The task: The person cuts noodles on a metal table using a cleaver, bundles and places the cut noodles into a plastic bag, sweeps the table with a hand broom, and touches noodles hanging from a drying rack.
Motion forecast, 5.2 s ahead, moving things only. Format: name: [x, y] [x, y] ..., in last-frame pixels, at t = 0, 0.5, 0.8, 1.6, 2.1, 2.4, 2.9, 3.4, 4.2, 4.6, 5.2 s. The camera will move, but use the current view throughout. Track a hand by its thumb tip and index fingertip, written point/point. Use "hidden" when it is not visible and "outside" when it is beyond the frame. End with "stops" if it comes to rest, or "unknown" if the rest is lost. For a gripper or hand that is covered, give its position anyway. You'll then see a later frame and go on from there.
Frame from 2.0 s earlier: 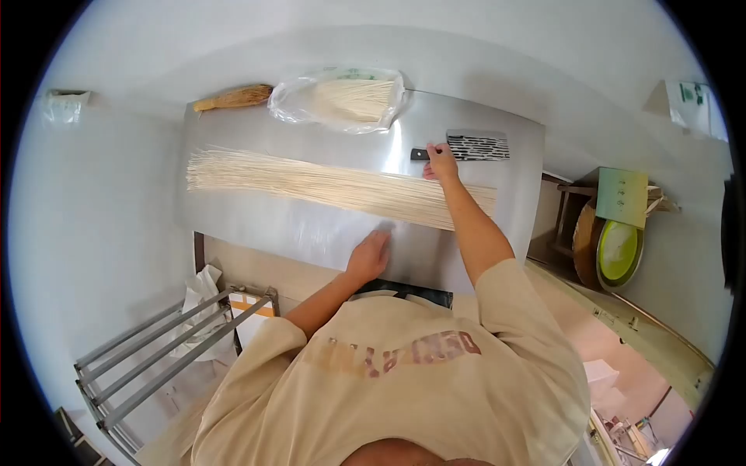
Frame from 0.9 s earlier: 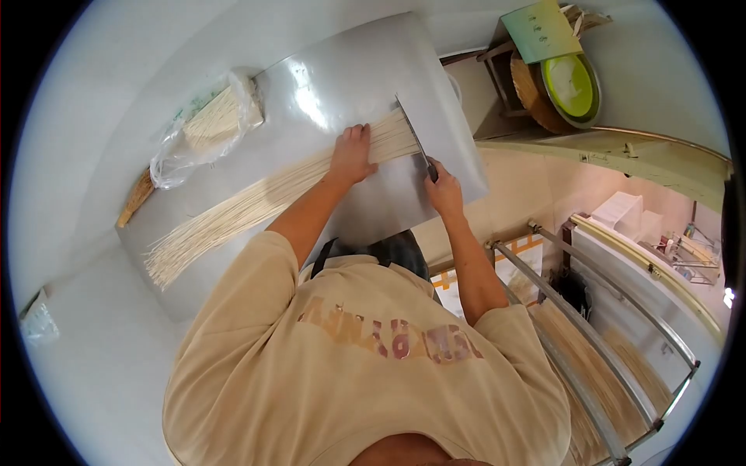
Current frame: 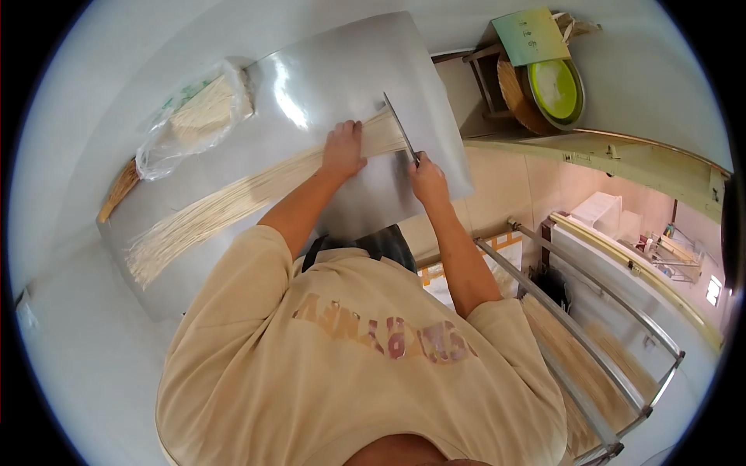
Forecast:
cleaver with patterned blade: [401, 128] [402, 135] [405, 138] [409, 135] [406, 165] [389, 199] [405, 144] [406, 133] [399, 135] [332, 155] [309, 168]
thin wooden measuring stick: hidden hidden hidden hidden [141, 165] [159, 152] [204, 230] [365, 141] [349, 141] [332, 146] [332, 146]
left hand: [363, 159]/[360, 124] [394, 107]/[391, 104] [387, 109]/[384, 104] [230, 246]/[218, 240] [153, 191]/[142, 182] [155, 161]/[156, 160] [189, 232]/[187, 230] [341, 151]/[336, 151] [316, 146]/[316, 139] [306, 194]/[290, 151] [299, 185]/[294, 155]
right hand: [414, 163]/[419, 160] [410, 162]/[415, 160] [408, 160]/[414, 162] [411, 170]/[413, 166] [396, 201]/[404, 200] [376, 235]/[386, 235] [404, 182]/[411, 184] [414, 167]/[417, 168] [412, 163]/[417, 157] [341, 188]/[344, 186] [319, 198]/[326, 201]

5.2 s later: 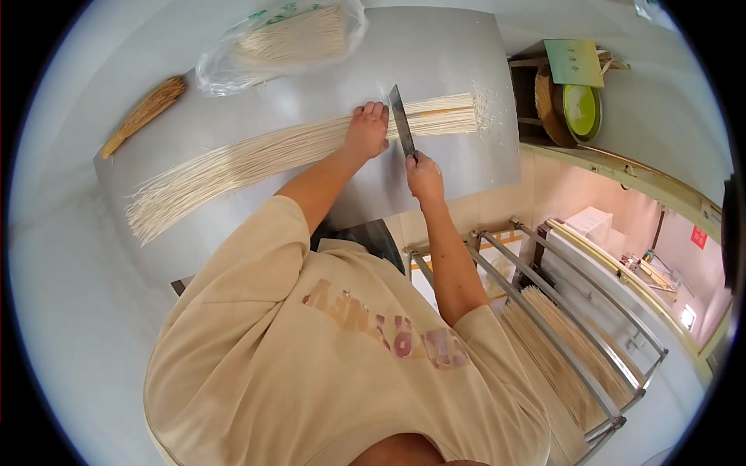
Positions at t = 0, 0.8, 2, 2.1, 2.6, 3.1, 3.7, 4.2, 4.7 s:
cleaver with patterned blade: [403, 126] [402, 132] [451, 162] [447, 146] [399, 135] [370, 158] [293, 152] [300, 151] [300, 156]
thin wooden measuring stick: [434, 111] [434, 111] [430, 102] [388, 113] [356, 131] [332, 137] stops
left hand: [384, 141]/[386, 110] [398, 93]/[384, 105] [395, 115]/[390, 115] [357, 125]/[352, 125] [319, 144]/[321, 140] [289, 170]/[272, 132] [280, 171]/[277, 138] [291, 124]/[287, 132] [294, 129]/[288, 133]
right hand: [411, 156]/[411, 162] [408, 158]/[410, 159] [451, 188]/[450, 192] [446, 173]/[445, 177] [402, 167]/[408, 161] [369, 185]/[368, 199] [296, 178]/[304, 187] [305, 179]/[315, 184] [308, 182]/[314, 183]

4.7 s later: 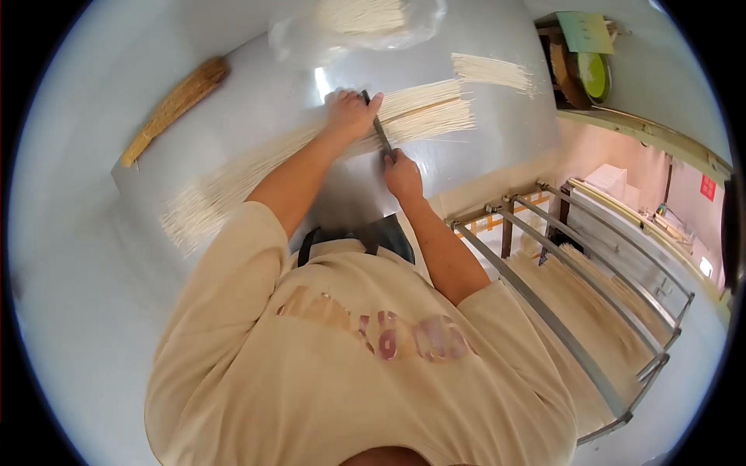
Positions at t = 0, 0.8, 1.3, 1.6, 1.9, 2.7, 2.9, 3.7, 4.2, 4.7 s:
cleaver with patterned blade: [380, 130] [440, 177] [438, 160] [431, 130] [385, 135] [287, 168] [282, 167] [288, 175] [345, 226] [340, 187]
thin wooden measuring stick: [420, 108] [428, 112] [410, 109] [335, 139] [330, 141] [320, 144] [320, 144] [320, 144] [326, 145] [252, 184]
short portion of noodles: hidden [430, 113] [423, 104] [417, 85] stops
short portion of noodles: hidden hidden hidden hidden hidden hidden hidden hidden [326, 152] [319, 137]
left hand: [378, 102]/[363, 108] [391, 121]/[391, 118] [379, 119]/[376, 116] [312, 154]/[308, 152] [299, 156]/[297, 153] [274, 201]/[256, 156] [273, 193]/[256, 155] [277, 143]/[272, 145] [291, 161]/[295, 155] [231, 201]/[232, 199]
right hand: [390, 156]/[393, 158] [439, 199]/[439, 212] [438, 182]/[439, 195] [430, 159]/[430, 168] [393, 164]/[400, 160] [295, 200]/[303, 203] [289, 198]/[300, 198] [294, 199]/[303, 195] [342, 255]/[348, 257] [340, 210]/[345, 218]

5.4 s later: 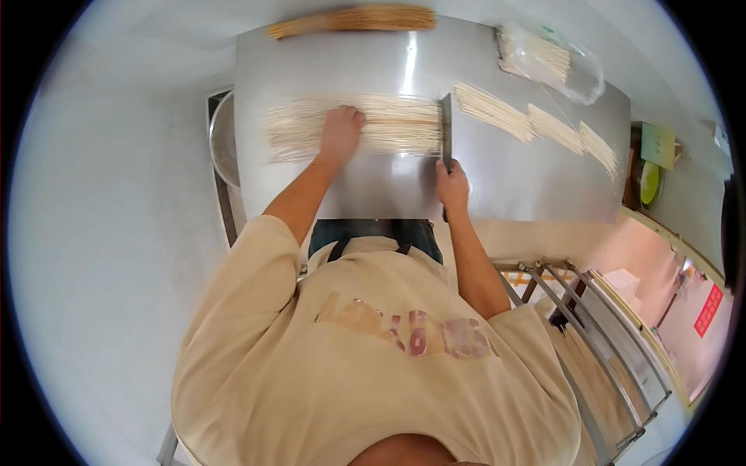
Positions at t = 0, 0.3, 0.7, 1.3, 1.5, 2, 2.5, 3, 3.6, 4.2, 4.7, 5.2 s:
cleaver with patterned blade: [448, 135] [445, 135] [445, 134] [442, 133] [386, 128] [344, 128] [340, 131] [345, 132] [343, 134] [335, 126] [335, 120] [339, 137]
main bunch of pale noodles: [364, 126] [364, 126] [364, 126] [351, 127] [351, 129] [402, 127] stops
handful of uneven noodle ends: hidden hidden hidden hidden hidden hidden hidden [296, 136] [311, 136] [308, 132] [305, 132] [247, 141]
left hand: [361, 125]/[360, 121] [329, 100]/[331, 97] [273, 75]/[276, 71] [321, 116]/[332, 102] [320, 150]/[324, 112] [322, 147]/[326, 112] [340, 97]/[337, 109] [275, 59]/[288, 79] [303, 166]/[304, 117] [289, 141]/[304, 121] [295, 138]/[308, 122] [231, 153]/[237, 136]
right hand: [441, 162]/[447, 163] [439, 163]/[445, 165] [439, 161]/[441, 166] [431, 160]/[438, 165] [377, 155]/[376, 165] [339, 158]/[348, 162] [341, 163]/[349, 165] [341, 163]/[354, 159] [340, 166]/[346, 172] [335, 161]/[345, 163] [336, 152]/[346, 154] [336, 166]/[344, 170]

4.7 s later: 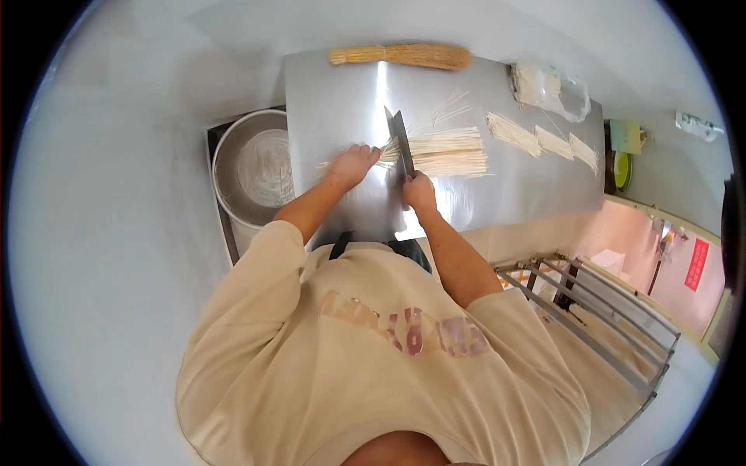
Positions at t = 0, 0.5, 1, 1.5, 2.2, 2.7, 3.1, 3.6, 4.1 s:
cleaver with patterned blade: [403, 147] [402, 163] [403, 160] [428, 181] [479, 222] [483, 211] [477, 192] [476, 180] [526, 168]
thin wooden measuring stick: [446, 151] [446, 151] [446, 151] [446, 151] [464, 149] [433, 94] [387, 72] stops
main bunch of pale noodles: [448, 153] [448, 153] [448, 153] [448, 153] [448, 153] [448, 153] [457, 151] [465, 172] [460, 149]
handful of uneven noodle ends: [366, 158] [304, 167] [250, 169] [258, 173] hidden hidden hidden hidden hidden
left hand: [365, 164]/[377, 148] [294, 179]/[301, 161] [235, 184]/[235, 165] [243, 214]/[228, 204] [440, 151]/[436, 147] [439, 123]/[433, 99] [441, 174]/[444, 151] [445, 179]/[448, 167] [447, 147]/[447, 145]
right hand: [409, 176]/[412, 178] [408, 188]/[410, 193] [410, 187]/[414, 194] [429, 204]/[432, 211] [478, 237]/[480, 249] [486, 226]/[489, 238] [475, 213]/[469, 208] [477, 198]/[469, 191] [502, 168]/[505, 150]

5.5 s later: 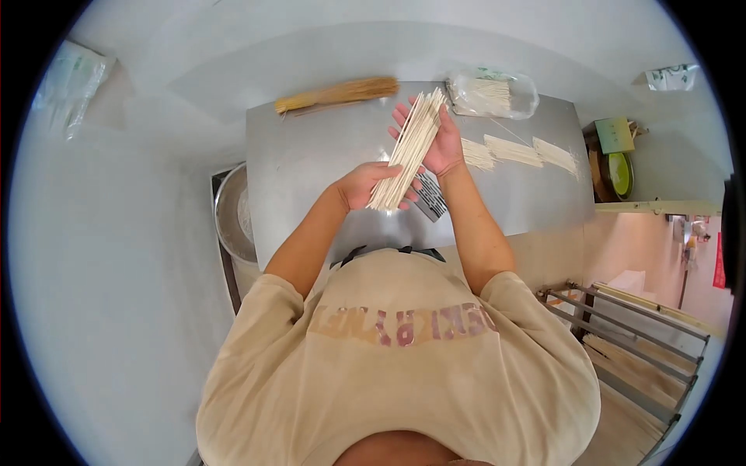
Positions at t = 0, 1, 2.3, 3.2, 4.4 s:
main bunch of pale noodles: [408, 149] [446, 109] [427, 148] [423, 147] [506, 145]
left hand: [404, 167]/[422, 172] [362, 152]/[357, 143] [407, 173]/[421, 179] [405, 171]/[423, 182] [496, 164]/[500, 190]
right hand: [443, 103]/[411, 101] [455, 80]/[448, 82] [488, 119]/[423, 103] [474, 122]/[428, 111] [549, 132]/[512, 112]

